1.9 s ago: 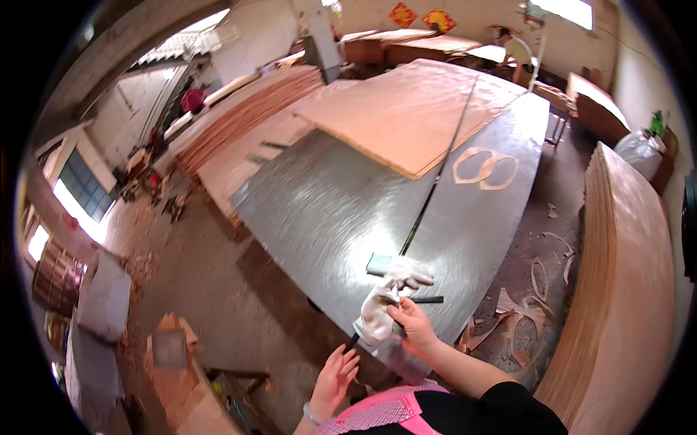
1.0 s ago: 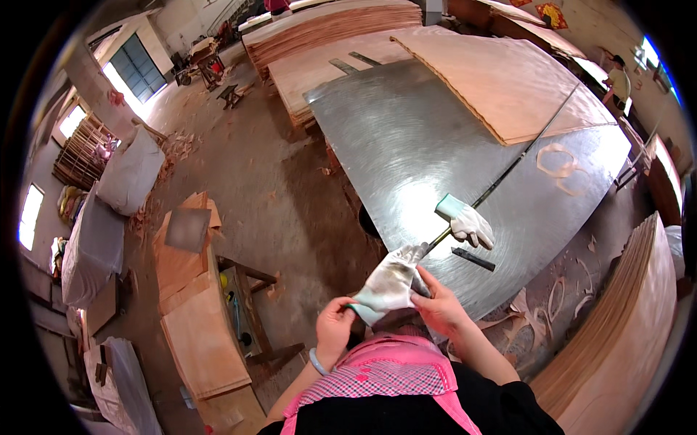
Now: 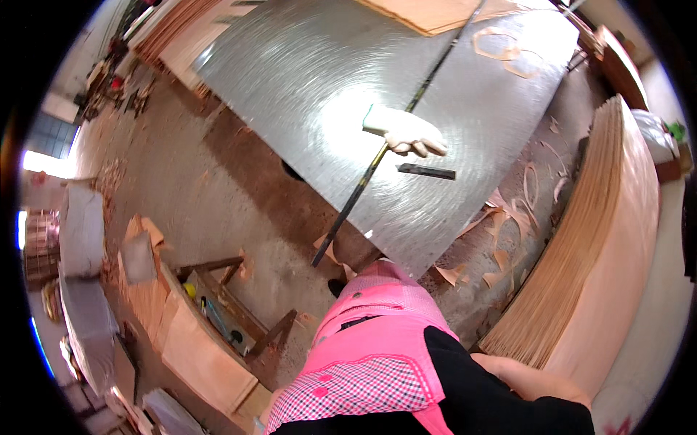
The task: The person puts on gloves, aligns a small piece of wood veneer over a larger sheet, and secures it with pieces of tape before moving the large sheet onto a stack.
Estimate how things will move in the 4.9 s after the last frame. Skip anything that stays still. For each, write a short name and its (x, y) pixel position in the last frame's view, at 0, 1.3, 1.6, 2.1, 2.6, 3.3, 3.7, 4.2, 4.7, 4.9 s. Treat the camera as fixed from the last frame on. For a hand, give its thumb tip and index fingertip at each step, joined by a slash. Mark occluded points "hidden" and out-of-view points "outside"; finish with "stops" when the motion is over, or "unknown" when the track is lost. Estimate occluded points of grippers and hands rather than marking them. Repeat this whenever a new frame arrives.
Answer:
white work glove with green cuff: hidden hidden hidden hidden (295, 268) (274, 237) (300, 265) (290, 273) (314, 238) (299, 236)
left hand: (308, 386)/(308, 380) (313, 373)/(319, 366) (310, 366)/(315, 358) (310, 356)/(308, 350) (285, 267)/(289, 255) (301, 293)/(290, 285) (305, 288)/(299, 285) (291, 280)/(288, 279) (333, 276)/(330, 269) (332, 273)/(330, 269)
right hand: (453, 378)/(449, 376) (412, 299)/(414, 297) (406, 286)/(410, 284) (420, 278)/(423, 273) (306, 283)/(303, 269) (318, 292)/(298, 285) (315, 271)/(306, 256) (309, 290)/(296, 278) (321, 221)/(310, 225) (295, 215)/(284, 213)

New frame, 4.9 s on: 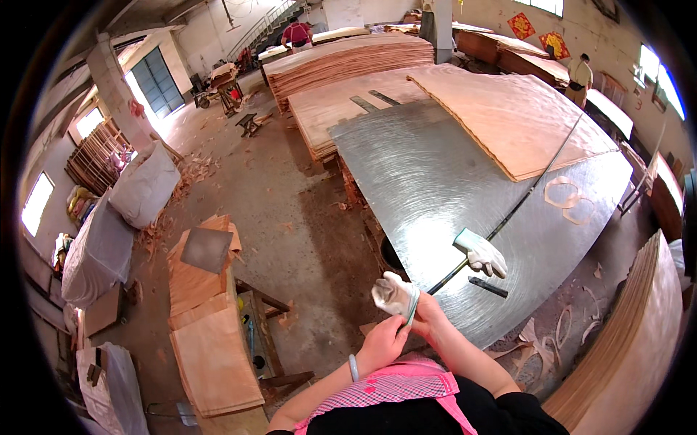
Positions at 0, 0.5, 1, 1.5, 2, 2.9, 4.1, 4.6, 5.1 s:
white work glove with green cuff: (395, 296) (415, 294) (425, 298) (419, 297) (417, 288) (429, 284) (442, 296) (443, 287) hidden
left hand: (409, 328)/(407, 326) (431, 336)/(428, 332) (431, 336)/(429, 333) (432, 337)/(430, 332) (436, 335)/(434, 333) (434, 338)/(427, 339) (439, 332)/(438, 329) (443, 322)/(444, 323) (411, 317)/(419, 308)
right hand: (399, 281)/(390, 277) (415, 265)/(386, 281) (426, 268)/(395, 281) (427, 267)/(400, 266) (424, 256)/(400, 249) (448, 250)/(429, 239) (410, 294)/(419, 268) (419, 279)/(423, 260) (464, 260)/(480, 244)

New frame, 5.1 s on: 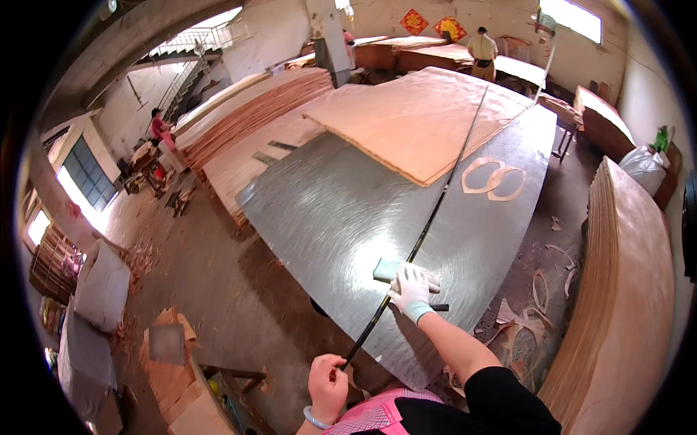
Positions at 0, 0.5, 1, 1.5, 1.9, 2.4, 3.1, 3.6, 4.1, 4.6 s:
white work glove with green cuff: (396, 273) (325, 343) (322, 365) (327, 377) (317, 381) (297, 383) (272, 391) (302, 383) (283, 369) (293, 367)
left hand: (339, 372)/(342, 363) (303, 354)/(319, 350) (324, 367)/(321, 359) (325, 386)/(323, 379) (313, 388)/(314, 387) (290, 386)/(302, 374) (288, 385)/(283, 358) (310, 382)/(314, 373) (287, 366)/(284, 352) (309, 351)/(299, 345)
right hand: (390, 291)/(401, 269) (350, 347)/(340, 342) (328, 368)/(330, 364) (329, 373)/(334, 372) (313, 377)/(311, 387) (320, 398)/(325, 396) (297, 412)/(297, 407) (291, 382)/(294, 381) (298, 388)/(303, 378) (306, 372)/(302, 374)

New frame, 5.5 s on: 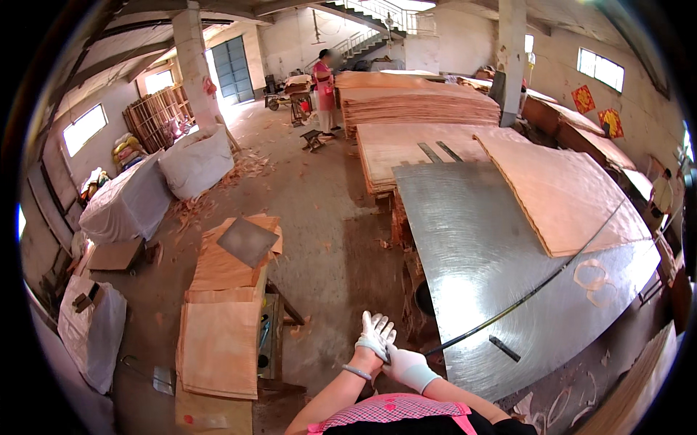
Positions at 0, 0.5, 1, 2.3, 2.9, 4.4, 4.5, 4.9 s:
white work glove with green cuff: (375, 335) (353, 335) (364, 350) hidden hidden hidden hidden hidden
long black and yellow rod: (535, 290) (535, 290) (535, 290) (535, 290) (543, 284) (574, 221) (572, 224) (567, 223)
black utility knife: (504, 348) (504, 348) (504, 348) (504, 348) (494, 347) hidden hidden (592, 305)
oval veneer scrap ring: (590, 274) (590, 274) (590, 274) (590, 274) (590, 274) (596, 275) (606, 296) hidden
oval veneer scrap ring: (599, 291) (599, 291) (599, 291) (599, 291) (599, 291) (610, 296) (621, 330) hidden
left hand: (364, 316)/(383, 313) (343, 312)/(357, 305) (386, 346)/(379, 342) (348, 349)/(354, 351) (417, 357)/(411, 345) (511, 353)/(503, 357) (513, 351)/(506, 355) (526, 338)/(523, 344)
right hand: (383, 366)/(389, 352) (361, 383)/(368, 384) (364, 363)/(366, 355) (422, 348)/(418, 342) (492, 355)/(496, 353) (598, 316)/(598, 314) (609, 341)/(607, 342) (585, 316)/(583, 314)

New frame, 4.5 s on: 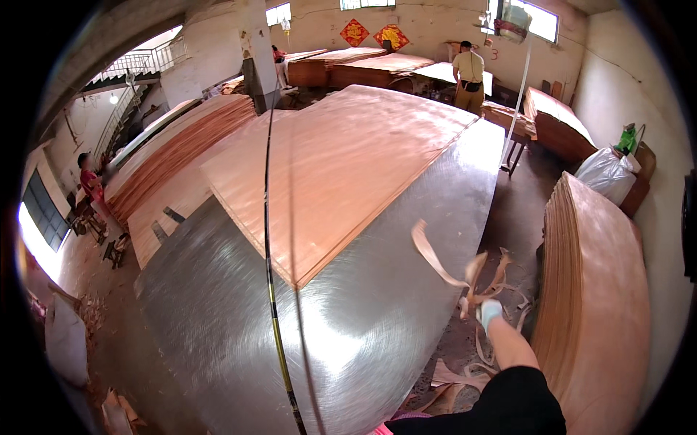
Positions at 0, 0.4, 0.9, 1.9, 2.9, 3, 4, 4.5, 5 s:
long black and yellow rod: (269, 266) (250, 275) (211, 284) (194, 285) (203, 307) (200, 297) (303, 380) (288, 410) outside
black utility knife: hidden (405, 306) (292, 276) (284, 287) (291, 213) (298, 221) outside outside outside
large wood veneer sheet: (330, 166) (330, 166) (308, 177) (294, 184) (288, 166) (290, 166) (304, 289) (274, 283) (274, 283)
left hand: outside (309, 432)/outside outside outside outside outside outside outside outside
right hand: (477, 296)/(475, 298) (405, 321)/(402, 316) (296, 282)/(300, 269) (288, 290)/(292, 270) (278, 221)/(277, 217) (285, 231)/(283, 227) outside outside outside

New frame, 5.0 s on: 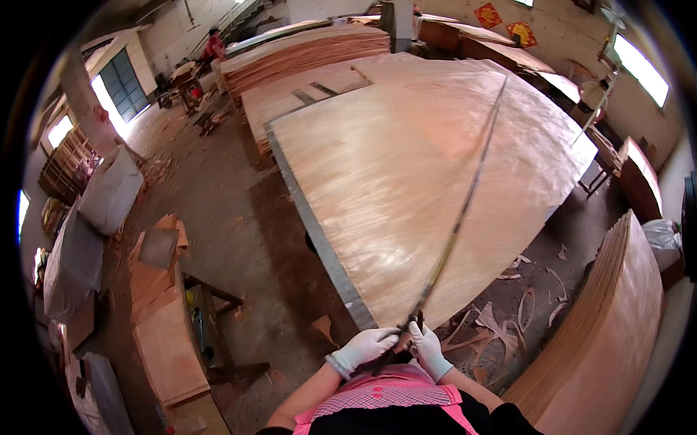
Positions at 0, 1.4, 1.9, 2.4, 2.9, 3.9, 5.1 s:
long black and yellow rod: (451, 241) (480, 223) (412, 210) (403, 204) stops
black utility knife: (419, 321) hidden (378, 315) (342, 328) (335, 330) (361, 336) (569, 310)
small rectangular veneer piece: (172, 353) (172, 353) (172, 353) (166, 355) (165, 355) (135, 300) (505, 155)
left hand: (394, 340)/(396, 327) (304, 301)/(305, 299) (232, 371)/(231, 372) (198, 345)/(184, 347) (194, 347)/(196, 349) (167, 306)/(167, 313) (517, 186)/(516, 185)
right hand: (411, 325)/(406, 324) (451, 307)/(443, 315) (370, 320)/(367, 318) (327, 339)/(326, 334) (326, 336)/(325, 331) (355, 342)/(350, 336) (566, 308)/(561, 307)

